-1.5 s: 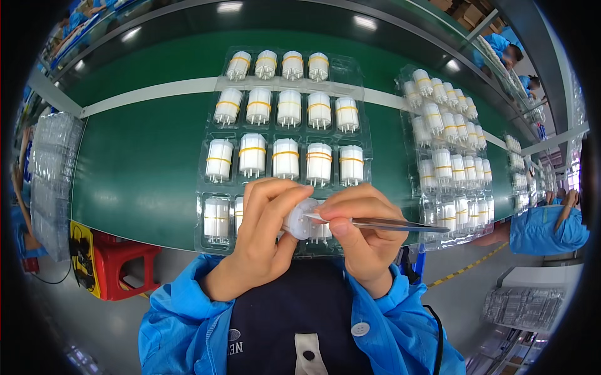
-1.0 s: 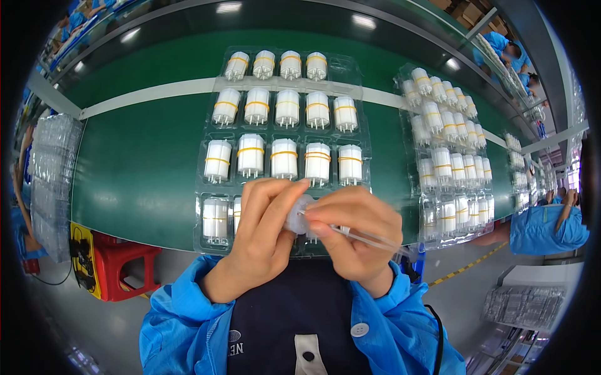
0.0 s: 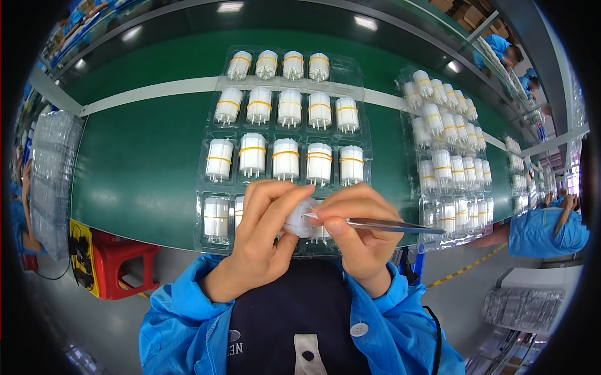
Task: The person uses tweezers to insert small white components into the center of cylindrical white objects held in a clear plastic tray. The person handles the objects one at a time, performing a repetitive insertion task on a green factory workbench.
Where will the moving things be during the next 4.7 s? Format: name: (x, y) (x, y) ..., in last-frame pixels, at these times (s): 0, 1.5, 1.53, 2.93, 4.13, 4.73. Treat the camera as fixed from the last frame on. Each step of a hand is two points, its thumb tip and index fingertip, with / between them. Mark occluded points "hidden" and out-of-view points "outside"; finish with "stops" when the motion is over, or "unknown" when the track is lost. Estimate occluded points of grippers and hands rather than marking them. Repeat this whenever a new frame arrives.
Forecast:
left hand: (293, 224)/(309, 188) (295, 232)/(302, 187) (296, 233)/(303, 187) (295, 238)/(304, 193) (292, 228)/(299, 182) (281, 223)/(295, 180)

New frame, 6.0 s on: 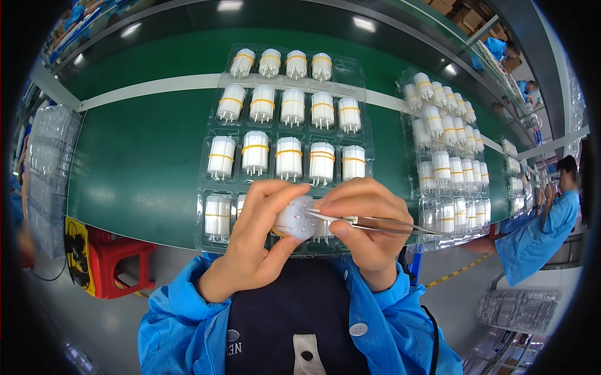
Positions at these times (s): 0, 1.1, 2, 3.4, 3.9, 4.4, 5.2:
metal tweezers with white tips: (377, 223) (383, 210) (374, 226) (375, 220) (376, 219) (374, 235) (371, 232)
left hand: (295, 237)/(303, 186) (292, 228)/(300, 186) (295, 230)/(302, 184) (296, 238)/(303, 186) (297, 238)/(302, 187) (292, 231)/(303, 186) (294, 225)/(295, 185)
right hand: (323, 225)/(325, 207) (333, 216)/(334, 196) (321, 221)/(325, 206) (327, 219)/(328, 202) (326, 216)/(327, 201) (318, 214)/(315, 203) (316, 223)/(318, 209)

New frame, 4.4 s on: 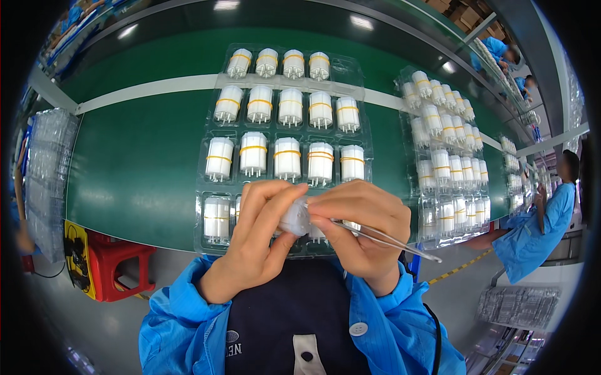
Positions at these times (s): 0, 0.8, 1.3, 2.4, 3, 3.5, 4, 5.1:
metal tweezers with white tips: (376, 236) (372, 233) (372, 205) (401, 179) (396, 183) (393, 174) (350, 154) (492, 203)
white cylinder with yellow band: (295, 217) (294, 214) (292, 214) (331, 80) (326, 73) (331, 70) (300, 65) (160, 66)
clear plastic tray of white cylinders: (286, 143) (286, 143) (286, 143) (286, 143) (286, 143) (286, 143) (241, 138) (115, 139)
stack of clear trays of white cylinders: (448, 155) (448, 155) (448, 155) (448, 155) (448, 155) (448, 155) (448, 155) (435, 155)
white cylinder with yellow band: hidden hidden hidden (449, 218) (449, 218) (449, 218) (449, 218) (407, 210)
left hand: (293, 232)/(303, 187) (294, 227)/(296, 187) (288, 224)/(299, 189) (360, 92)/(357, 66) (346, 78)/(331, 56) (347, 72)/(336, 51) (177, 166)/(162, 133) (260, 186)/(250, 142)
right hand: (318, 216)/(316, 205) (317, 226)/(319, 211) (315, 215)/(316, 208) (364, 166)/(368, 161) (359, 170)/(366, 165) (362, 161)/(363, 156) (321, 153)/(314, 147) (483, 204)/(478, 197)

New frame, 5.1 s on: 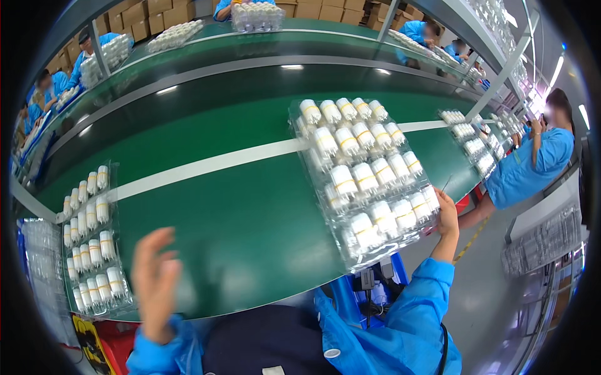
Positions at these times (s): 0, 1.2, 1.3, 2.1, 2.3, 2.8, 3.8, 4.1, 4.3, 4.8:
metal tweezers with white tips: (445, 186) (343, 217) (342, 216) (372, 219) (346, 222) (231, 267) (230, 264) (232, 267) (234, 268) (234, 277)
stack of clear trays of white cylinders: (362, 171) (219, 200) (217, 199) (191, 213) stops
white cylinder with yellow band: (363, 231) (207, 263) (209, 263) (200, 282) (192, 274) (212, 274) (215, 273) (216, 273) (217, 274) (219, 284)
left hand: (176, 261)/(164, 229) (143, 290)/(124, 269) (143, 291)/(125, 270) (193, 301)/(171, 272) (190, 293)/(159, 261) (201, 287)/(174, 258) (208, 291)/(180, 259) (209, 290)/(181, 259) (209, 290)/(186, 260) (208, 305)/(191, 265)
right hand: (435, 192)/(428, 187) (327, 226)/(320, 208) (327, 224)/(320, 207) (368, 211)/(351, 208) (358, 204)/(329, 224) (209, 280)/(200, 259) (206, 280)/(199, 270) (205, 280)/(200, 270) (204, 281)/(197, 273) (208, 292)/(196, 277)

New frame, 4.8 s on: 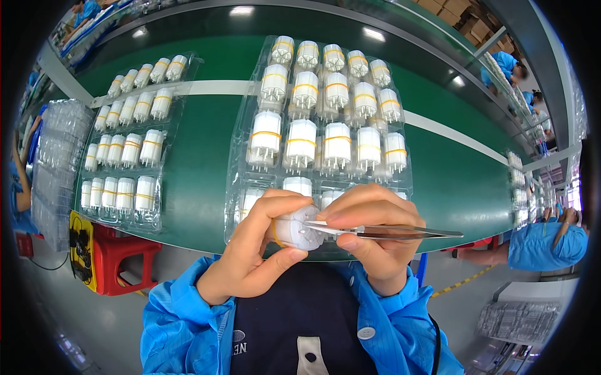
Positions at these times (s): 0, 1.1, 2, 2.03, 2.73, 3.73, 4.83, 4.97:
left hand: (304, 253)/(307, 202) (301, 247)/(305, 205) (300, 233)/(301, 194) (300, 233)/(301, 193) (299, 233)/(305, 194) (307, 246)/(305, 198) (300, 235)/(305, 189) (299, 233)/(305, 190)
right hand: (331, 241)/(329, 219) (325, 230)/(321, 219) (326, 231)/(328, 213) (326, 231)/(329, 213) (323, 230)/(324, 218) (329, 227)/(328, 214) stops

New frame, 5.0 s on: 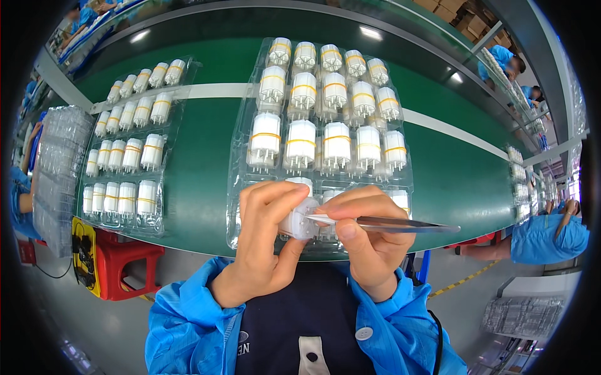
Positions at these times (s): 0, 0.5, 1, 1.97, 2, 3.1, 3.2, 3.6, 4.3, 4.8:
left hand: (301, 233)/(306, 189) (296, 231)/(308, 188) (295, 228)/(303, 187) (296, 229)/(306, 182) (295, 229)/(305, 182) (296, 232)/(309, 184) (295, 230)/(310, 184) (306, 244)/(310, 192) (295, 231)/(306, 194) (301, 234)/(303, 186)

